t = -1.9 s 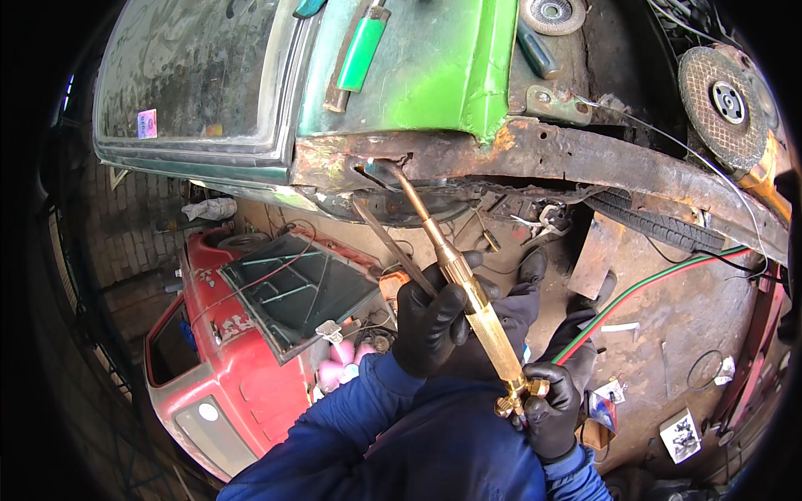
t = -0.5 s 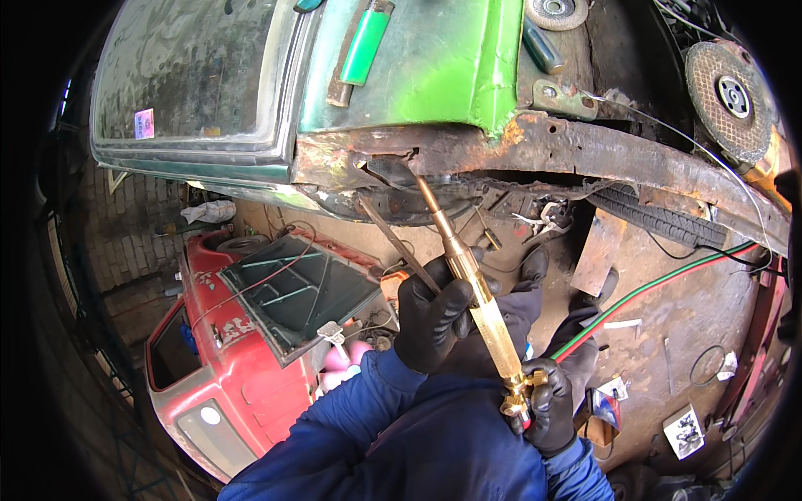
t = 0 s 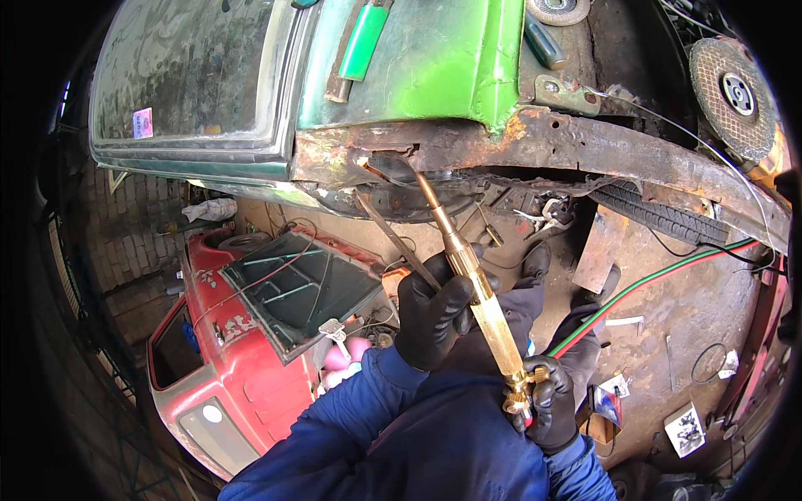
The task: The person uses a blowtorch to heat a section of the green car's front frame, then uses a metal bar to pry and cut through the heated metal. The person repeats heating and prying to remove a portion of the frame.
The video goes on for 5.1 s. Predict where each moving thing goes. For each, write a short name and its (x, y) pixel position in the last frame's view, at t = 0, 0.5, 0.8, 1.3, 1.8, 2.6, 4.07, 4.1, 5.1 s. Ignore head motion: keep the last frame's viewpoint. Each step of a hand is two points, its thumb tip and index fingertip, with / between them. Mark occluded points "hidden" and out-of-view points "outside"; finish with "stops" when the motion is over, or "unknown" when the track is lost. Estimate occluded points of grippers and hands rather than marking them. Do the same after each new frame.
right hand: (550, 391)/(520, 367) (554, 392)/(521, 361) (554, 395)/(524, 361) (538, 394)/(533, 375) (547, 384)/(522, 369) (544, 399)/(533, 374) (555, 406)/(529, 374) (556, 404)/(530, 374) (548, 408)/(539, 381)

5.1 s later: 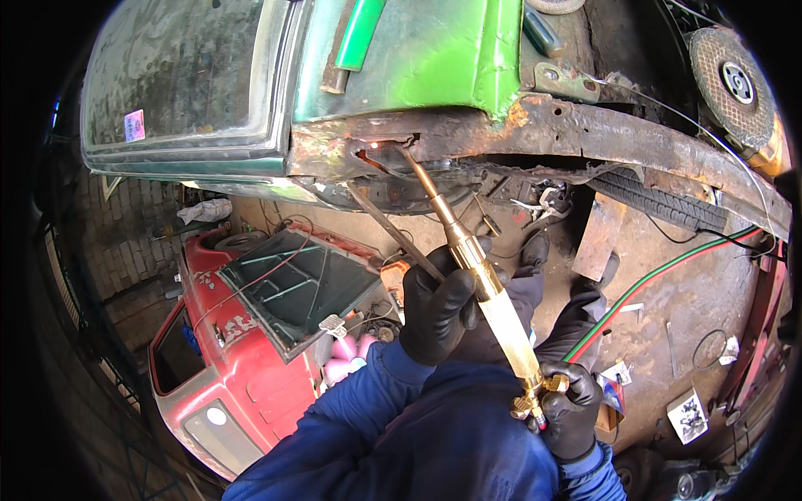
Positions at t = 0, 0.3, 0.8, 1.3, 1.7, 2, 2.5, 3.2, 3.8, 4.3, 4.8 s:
right hand: (555, 397)/(544, 370) (552, 395)/(541, 372) (553, 394)/(542, 371) (559, 402)/(543, 371) (557, 398)/(546, 372) (562, 402)/(545, 373) (562, 405)/(542, 369) (559, 406)/(541, 372) (540, 405)/(545, 380) (544, 409)/(550, 382) (548, 417)/(553, 389)

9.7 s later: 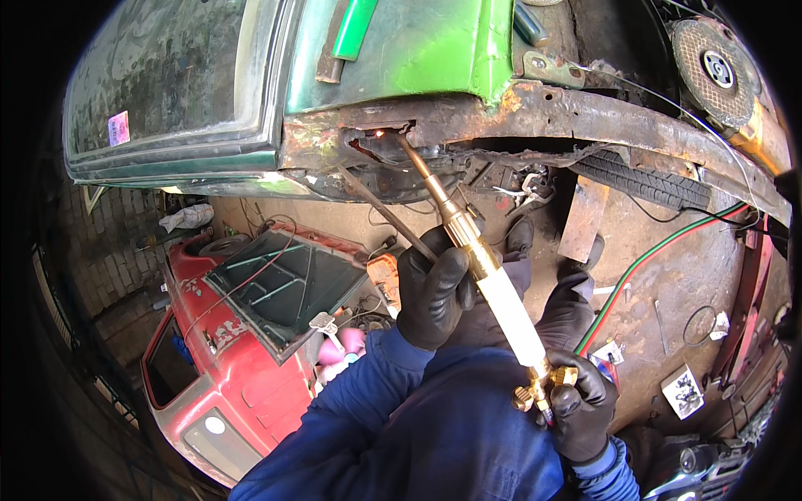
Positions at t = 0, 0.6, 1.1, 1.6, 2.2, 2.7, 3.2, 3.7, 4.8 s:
brass gas blowtorch: (481, 258) (481, 258) (530, 259) (581, 274) (617, 295) (609, 296) (605, 296) (616, 294) (663, 259)
flat steel pry bar: (402, 228) (402, 229) (357, 226) (340, 199) (385, 244) (383, 256) (377, 252) (384, 250) (476, 268)
left hand: (451, 255)/(469, 228) (451, 253)/(470, 228) (396, 216)/(406, 217) (371, 174)/(375, 169) (385, 254)/(404, 239) (387, 269)/(396, 252) (379, 265)/(392, 246) (388, 264)/(401, 247) (480, 280)/(456, 237)
right hand: (563, 393)/(546, 359) (543, 391)/(546, 362) (574, 390)/(586, 360) (624, 398)/(633, 368) (659, 412)/(667, 384) (644, 413)/(650, 387) (639, 416)/(644, 390) (646, 413)/(652, 386) (719, 346)/(718, 322)

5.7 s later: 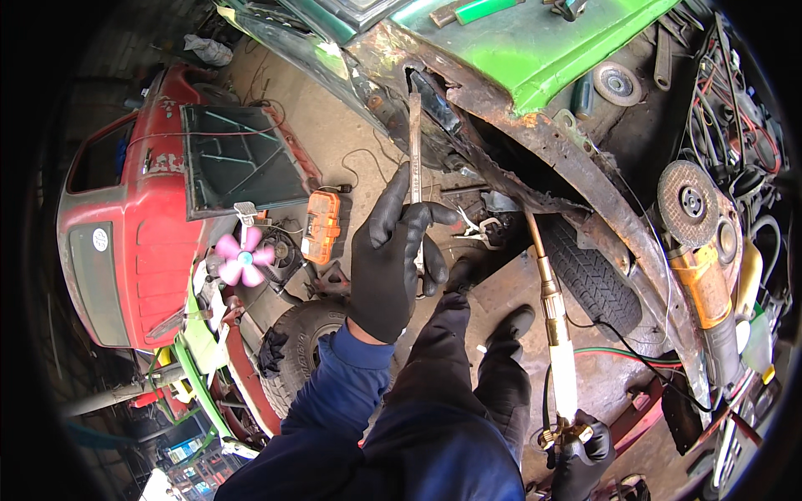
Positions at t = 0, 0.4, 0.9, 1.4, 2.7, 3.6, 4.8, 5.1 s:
brass gas blowtorch: (558, 328) (554, 328) (548, 320) (541, 317) (566, 324) (592, 300) (589, 329) (585, 330)
flat steel pry bar: (416, 194) (408, 191) (382, 184) (379, 172) (470, 223) (496, 191) (492, 207) (496, 200)
left hand: (421, 201)/(413, 171) (410, 199)/(409, 169) (375, 206)/(379, 162) (380, 197)/(375, 154) (461, 227)/(486, 225) (493, 194)/(516, 205) (480, 198)/(501, 204) (488, 196)/(505, 198)
right hand: (571, 433)/(580, 413) (564, 432)/(575, 412) (561, 428)/(570, 408) (553, 437)/(563, 412) (567, 436)/(578, 418) (590, 416)/(596, 401) (589, 439)/(606, 420) (585, 446)/(599, 435)

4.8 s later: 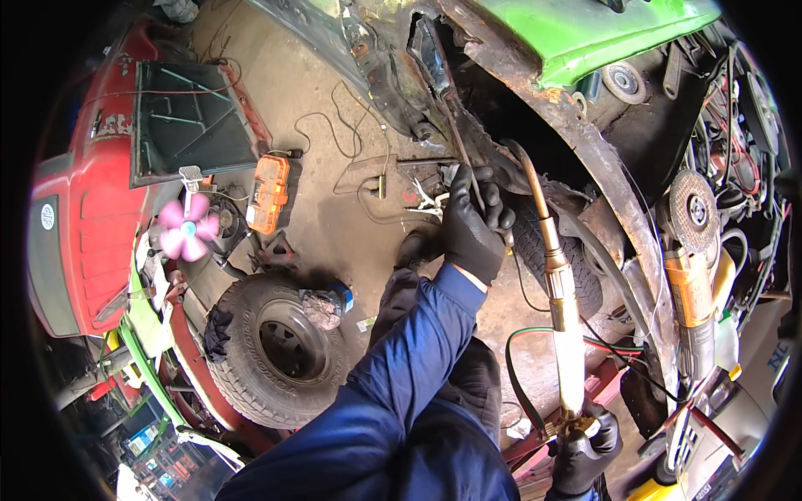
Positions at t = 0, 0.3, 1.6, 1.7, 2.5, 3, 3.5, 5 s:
flat steel pry bar: (472, 178) (476, 171) (469, 172) (455, 172) (440, 157) (445, 153) (457, 156) (463, 156)
left hand: (460, 167)/(482, 176) (469, 166)/(486, 170) (471, 171)/(501, 179) (451, 173)/(480, 181) (434, 158)/(465, 165) (438, 158)/(467, 164) (454, 155)/(474, 166) (460, 163)/(484, 174)
right hand: (568, 424)/(583, 404) (564, 430)/(577, 419) (567, 421)/(580, 400) (559, 421)/(572, 400) (560, 427)/(577, 399) (565, 420)/(584, 394) (572, 416)/(588, 396) (498, 357)/(516, 355)

